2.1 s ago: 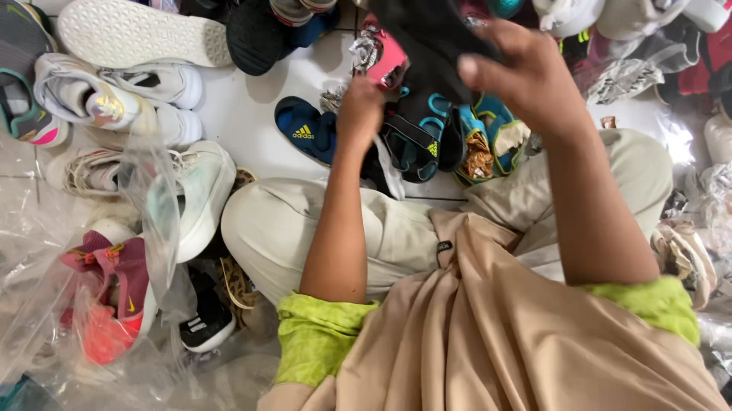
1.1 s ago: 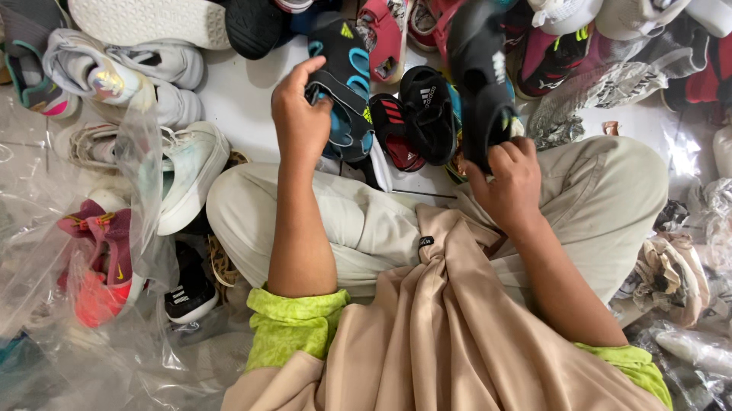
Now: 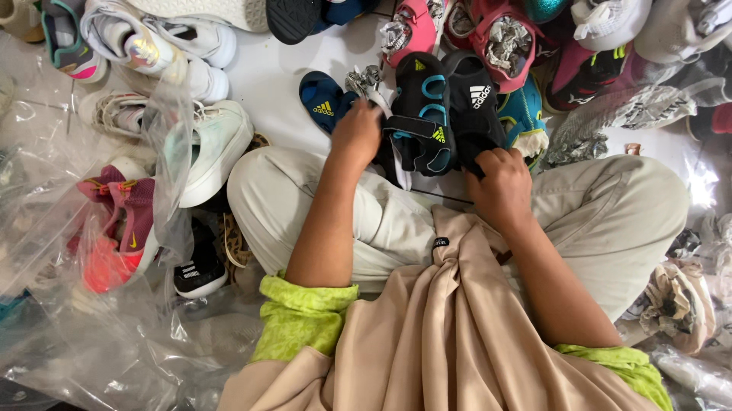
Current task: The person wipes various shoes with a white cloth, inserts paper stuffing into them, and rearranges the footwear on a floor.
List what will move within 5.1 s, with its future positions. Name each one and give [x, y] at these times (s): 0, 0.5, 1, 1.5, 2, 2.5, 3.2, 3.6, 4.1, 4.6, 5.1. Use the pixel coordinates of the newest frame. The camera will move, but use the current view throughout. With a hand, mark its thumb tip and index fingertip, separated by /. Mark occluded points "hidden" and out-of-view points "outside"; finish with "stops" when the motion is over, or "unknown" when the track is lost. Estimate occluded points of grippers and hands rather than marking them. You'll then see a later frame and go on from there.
black sandal with white Adidas logo: [474, 112] [476, 114] [487, 108] [409, 86] [410, 89] [410, 90] [409, 96] [408, 93] [406, 90] [411, 93] [419, 97]
small black sneaker with white stripes: [391, 154] [395, 137] [371, 84] [366, 94] stops
white and mint lace-up sneaker: [206, 9] [206, 9] [206, 9] [206, 9] outside [186, 16] [191, 19] [200, 17] [210, 27] [352, 113] [478, 128]
white and mint lace-up sneaker: [210, 152] [210, 152] [210, 152] [210, 152] [210, 152] [210, 152] [210, 152] [210, 152] [210, 152] [210, 152] [206, 135]
left hand: [386, 112]/[372, 109] [390, 146]/[380, 127] [378, 109]/[375, 81] [306, 60]/[302, 37] [227, 7]/outside [243, 75]/[238, 43] [208, 60]/[204, 55] [202, 49]/[196, 24] [205, 46]/[207, 56] [360, 140]/[347, 132] [197, 155]/[171, 166]
right hand: [471, 172]/[480, 165] [478, 169]/[491, 158] [495, 152]/[508, 156] [418, 143]/[436, 144] [413, 144]/[431, 144] [415, 148]/[427, 143] [413, 147]/[431, 149] [414, 146]/[433, 151] [411, 146]/[428, 147] [391, 153]/[410, 104] [510, 142]/[511, 109]

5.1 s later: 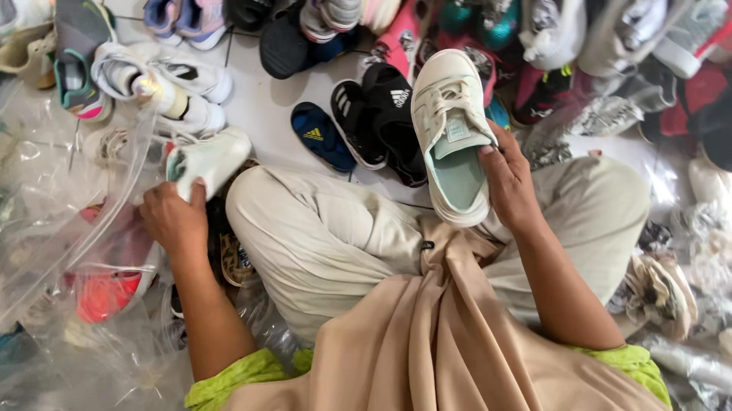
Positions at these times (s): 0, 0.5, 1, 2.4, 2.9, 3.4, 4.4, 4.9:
white and mint lace-up sneaker: [454, 135] [494, 116] [451, 147] [455, 140] [411, 139] [418, 143] [409, 151] [402, 140]
white and mint lace-up sneaker: [208, 163] [238, 137] [454, 144] [536, 152] [498, 123] [485, 135] [458, 134] [458, 134]
large crumpled brownish paper wad: [646, 291] [646, 291] [646, 291] [646, 291] [646, 291] [646, 291] [671, 295] [653, 220]
left hand: [199, 182]/[174, 192] [224, 188]/[202, 203] [367, 190]/[367, 190] [451, 165]/[450, 123] [411, 163]/[395, 146] [415, 161]/[398, 134] [410, 168]/[395, 140] [404, 161]/[379, 132]
right hand: [485, 150]/[483, 123] [498, 169]/[520, 139] [465, 182]/[474, 152] [545, 164]/[578, 141] [510, 149]/[536, 109] [498, 167]/[511, 131] [683, 284]/[677, 278] [663, 209]/[673, 183]

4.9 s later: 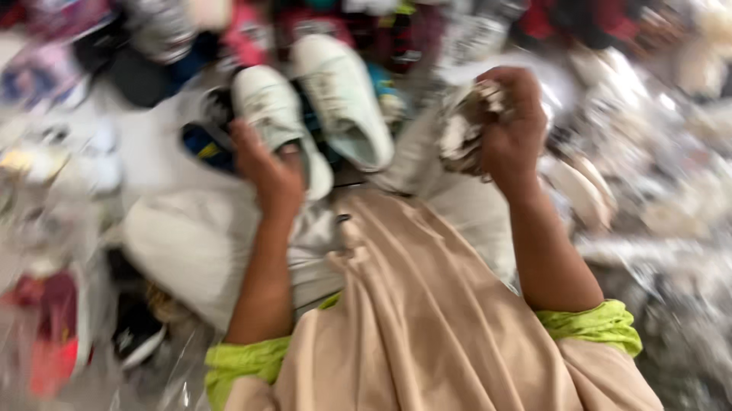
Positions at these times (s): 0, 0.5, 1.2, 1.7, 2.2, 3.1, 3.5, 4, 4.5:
white and mint lace-up sneaker: [342, 100] [346, 92] [345, 85] [348, 96] [355, 99] [356, 101] [356, 101] [366, 100] [371, 106]
large crumpled brownish paper wad: [471, 126] [308, 63] [314, 85] [347, 107] [336, 113] hidden hidden hidden [378, 113]
left hand: [284, 147]/[242, 128] [348, 127]/[329, 92] [337, 98]/[329, 96] [343, 102]/[339, 115] [352, 108]/[343, 115] [354, 111]/[342, 110] [350, 110]/[338, 111] [358, 118]/[349, 116] [359, 112]/[349, 116]
right hand: [492, 111]/[483, 83] [352, 25]/[337, 25] [360, 113]/[355, 71] [369, 103]/[378, 112] [349, 154]/[362, 80] [372, 120]/[377, 66] [365, 110]/[372, 75] [398, 102]/[405, 73] [587, 119]/[621, 104]

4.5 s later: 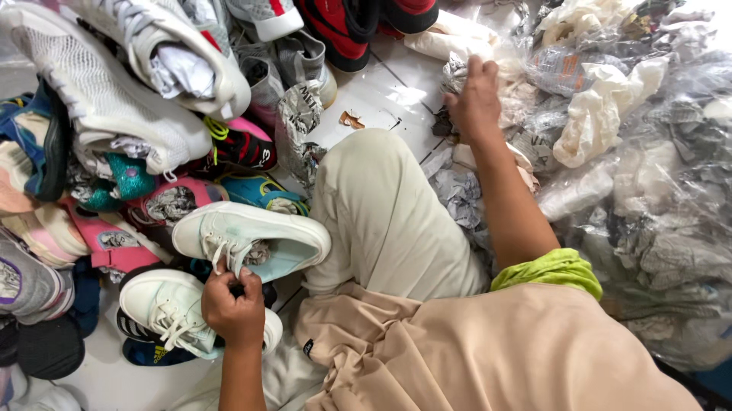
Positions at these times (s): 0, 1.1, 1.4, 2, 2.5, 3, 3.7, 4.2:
white and mint lace-up sneaker: [183, 314] [183, 314] [183, 314] [183, 314] [183, 314] [197, 313] [207, 290] [208, 287]
white and mint lace-up sneaker: [252, 240] [214, 262] [222, 256] [218, 255] [220, 254] [213, 279] stops
crumpled grey-white paper wad: [462, 73] [262, 270] [269, 267] [276, 265] [271, 265] [257, 260] [196, 343] hidden
left hand: [239, 271]/[233, 278] [218, 292]/[217, 301] [228, 280]/[223, 289] [225, 282]/[223, 288] [228, 279]/[222, 283] [169, 354]/[115, 345] [175, 332]/[160, 328] [186, 341]/[145, 334]
right hand: [448, 98]/[466, 68] [283, 268]/[252, 268] [281, 266]/[260, 258] [277, 260]/[265, 250] [270, 259]/[263, 255] [251, 269]/[249, 255] [220, 334]/[193, 336] [214, 320]/[204, 310]

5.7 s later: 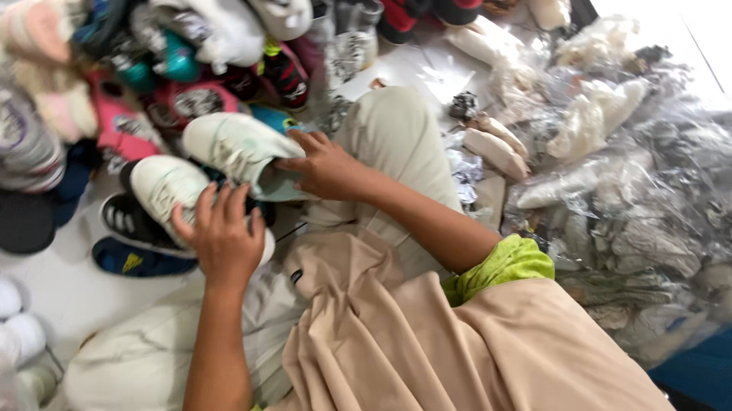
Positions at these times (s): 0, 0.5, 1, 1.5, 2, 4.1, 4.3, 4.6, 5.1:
white and mint lace-up sneaker: [189, 205] [201, 190] [185, 198] [177, 210] [172, 211] outside outside outside outside
white and mint lace-up sneaker: [246, 154] [264, 156] [264, 156] [238, 155] [243, 156] outside outside outside outside
small dark crumpled paper wad: [463, 106] [462, 103] [448, 76] hidden hidden hidden hidden hidden hidden
left hand: [253, 209]/[246, 186] [258, 196]/[251, 177] [257, 203]/[248, 183] [237, 214]/[228, 194] [233, 210]/[202, 190] outside outside outside [68, 36]/[20, 23]
right hand: [300, 183]/[284, 161] [460, 109]/[466, 98] [437, 79]/[441, 67] [259, 174]/[253, 171] [265, 168]/[248, 141] outside outside outside [102, 34]/outside

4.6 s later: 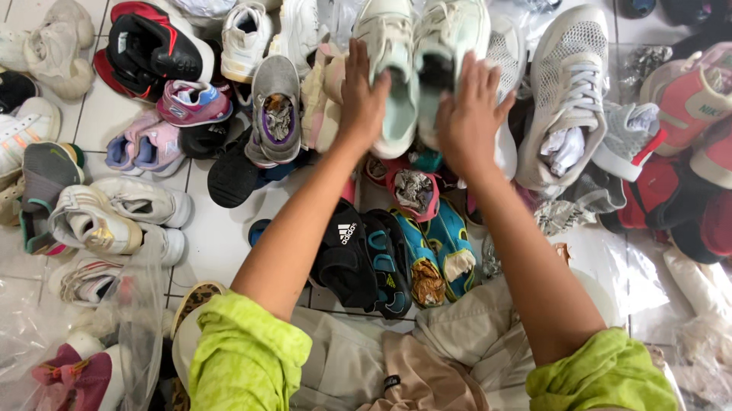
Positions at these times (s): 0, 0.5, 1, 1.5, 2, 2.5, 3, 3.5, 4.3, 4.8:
white and mint lace-up sneaker: [389, 69] [380, 74] [392, 94] [392, 94] [392, 94] [392, 94] [392, 94] hidden hidden hidden
white and mint lace-up sneaker: [451, 63] [424, 69] [435, 110] [435, 110] [435, 110] [435, 110] [435, 110] hidden hidden hidden
small pink and lilac sneaker: [128, 146] [128, 146] [128, 146] [128, 146] [133, 157] [122, 139] [233, 188] [383, 254] [388, 281] [359, 283]
small pink and lilac sneaker: [161, 148] [161, 148] [161, 148] [161, 148] [165, 153] [163, 162] [274, 201] [429, 255] [438, 249] [403, 259]
left hand: [385, 68]/[357, 36] [390, 127]/[361, 93] [264, 189]/[264, 180] [140, 174]/[122, 172] [156, 167]/[127, 170] [132, 175]/[106, 165] unknown
right hand: [449, 95]/[480, 53] [410, 134]/[458, 86] [356, 262]/[368, 231] [312, 238]/[322, 199] [309, 235]/[321, 198] [310, 238]/[321, 200] [381, 227]/[379, 211] [414, 317]/[455, 258] [432, 283]/[434, 266] [412, 299]/[421, 264]

